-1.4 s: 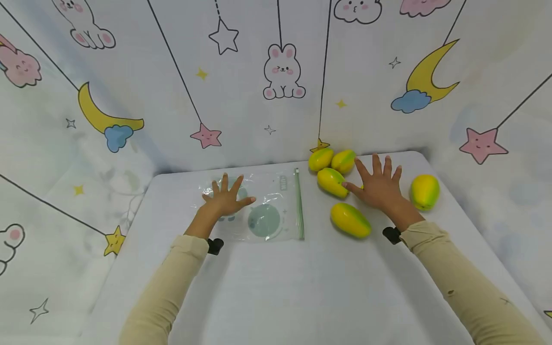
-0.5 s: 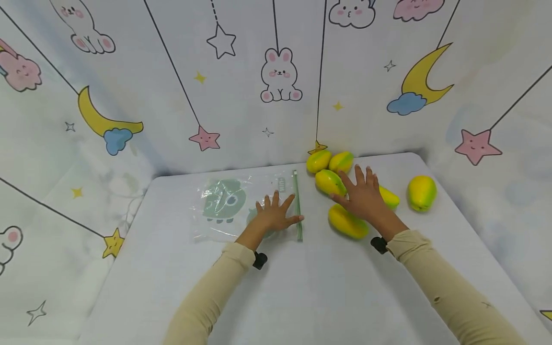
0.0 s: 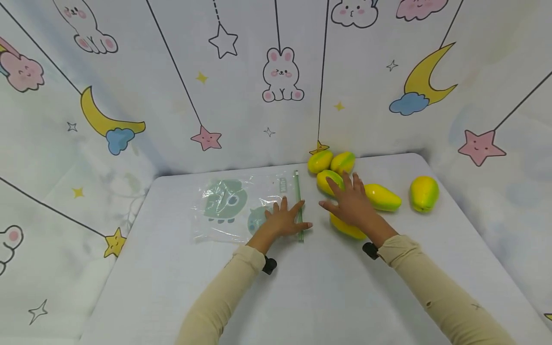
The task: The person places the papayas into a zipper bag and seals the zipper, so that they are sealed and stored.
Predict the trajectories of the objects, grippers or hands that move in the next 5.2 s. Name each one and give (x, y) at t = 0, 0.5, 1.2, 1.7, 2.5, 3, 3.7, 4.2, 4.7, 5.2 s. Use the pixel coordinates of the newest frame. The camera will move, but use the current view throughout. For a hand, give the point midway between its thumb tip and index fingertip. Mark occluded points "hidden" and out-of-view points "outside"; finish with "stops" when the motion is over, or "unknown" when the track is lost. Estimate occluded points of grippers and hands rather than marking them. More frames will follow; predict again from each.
clear zipper bag with green print: (248, 207) (245, 207) (244, 204) (253, 198) (257, 197) (258, 199) (257, 209) (252, 210) stops
yellow-green papaya: (348, 224) (348, 224) (348, 224) (348, 224) (348, 224) (348, 224) (352, 222) (350, 226) (348, 204) (347, 193)
left hand: (309, 213) (292, 211) (282, 195) (277, 189) (279, 204) (265, 188) (271, 195) (264, 197) (268, 199) (273, 201)
right hand: (326, 192) (315, 198) (286, 216) (289, 216) (297, 216) (300, 220) (344, 209) (350, 223) (354, 205) (355, 192)

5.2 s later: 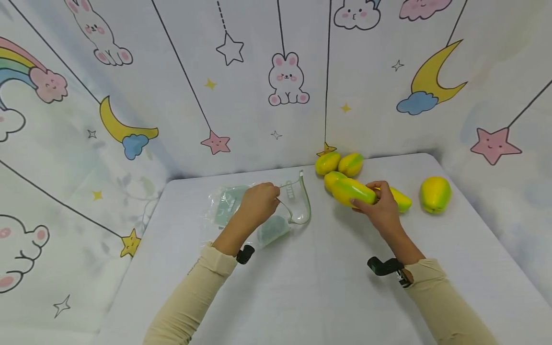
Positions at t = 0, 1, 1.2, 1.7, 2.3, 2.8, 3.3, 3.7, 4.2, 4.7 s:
clear zipper bag with green print: (259, 212) (260, 213) (260, 213) (263, 214) (265, 217) (271, 218) stops
yellow-green papaya: (353, 194) (344, 194) (341, 195) (322, 203) (302, 206) (299, 207) (295, 214) (291, 221) stops
yellow-green papaya: (395, 199) (395, 199) (395, 199) (395, 199) (395, 199) (395, 199) (395, 199) (395, 199) (387, 198) (384, 196)
left hand: (279, 202) (282, 205) (283, 206) (288, 206) (295, 210) (305, 215) (306, 214) (307, 217) (305, 217) (299, 219)
right hand: (361, 192) (347, 193) (343, 195) (325, 201) (305, 203) (300, 204) unknown

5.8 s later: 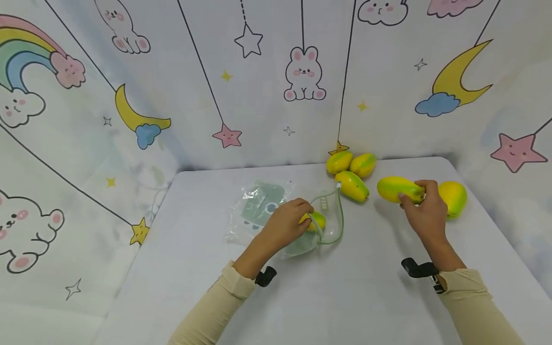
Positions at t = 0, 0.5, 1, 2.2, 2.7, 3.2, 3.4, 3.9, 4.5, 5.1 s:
yellow-green papaya: (401, 190) (387, 195) (382, 198) (344, 218) (342, 225) (334, 223) (328, 223) (312, 220) (298, 225) (307, 224)
left hand: (314, 217) (313, 218) (313, 217) (315, 218) (321, 223) (330, 230) (331, 230) (333, 233) (333, 236) (328, 235)
right hand: (410, 188) (397, 190) (392, 194) (354, 211) (351, 218) (339, 218) (334, 218) (332, 224) (326, 231) (375, 200)

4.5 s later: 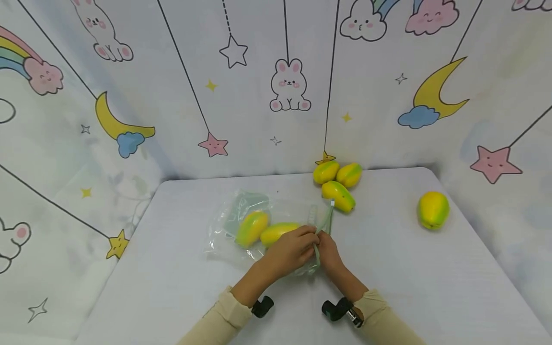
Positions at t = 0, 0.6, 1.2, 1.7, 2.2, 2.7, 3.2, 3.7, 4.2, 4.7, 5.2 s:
yellow-green papaya: (338, 196) (338, 196) (338, 196) (335, 195) (340, 198) (344, 197) (353, 195) (354, 195) (355, 197) (352, 211) (348, 214)
right hand: (312, 241) (360, 209) (355, 203) (347, 202) (352, 200) (357, 197) (365, 192) (369, 190) (372, 192) (369, 205) (364, 210)

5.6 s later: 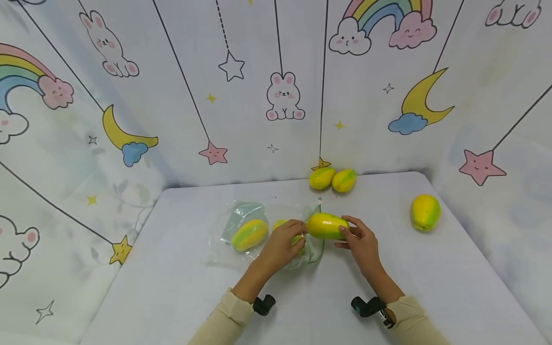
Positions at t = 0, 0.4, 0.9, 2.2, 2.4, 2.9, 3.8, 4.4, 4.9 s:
yellow-green papaya: (328, 226) (320, 230) (309, 237) (283, 237) stops
yellow-green papaya: (425, 212) (425, 212) (425, 212) (425, 212) (425, 212) (425, 212) (410, 215) (400, 211) (399, 214)
left hand: (308, 237) (310, 238) (314, 243) (318, 250) (318, 250) (316, 251) stops
right hand: (343, 221) (332, 226) (322, 232) (308, 238) (317, 238) (384, 208) (418, 215) (411, 211) (413, 207)

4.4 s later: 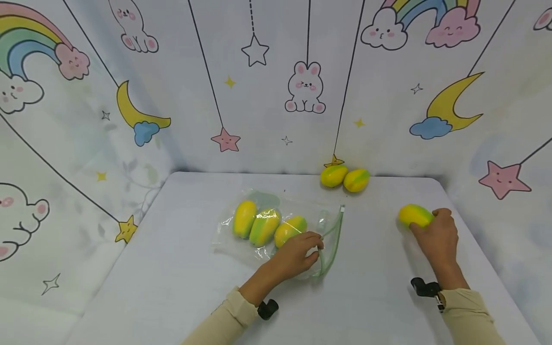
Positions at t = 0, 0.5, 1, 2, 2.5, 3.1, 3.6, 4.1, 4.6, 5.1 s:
yellow-green papaya: (417, 218) (415, 221) (411, 216) (398, 216) (367, 223) (340, 235) (336, 237) (317, 239) (301, 236) (300, 236)
right hand: (428, 219) (431, 215) (413, 212) (408, 212) (378, 215) (348, 225) (343, 231) (331, 243) (319, 246) (346, 220)

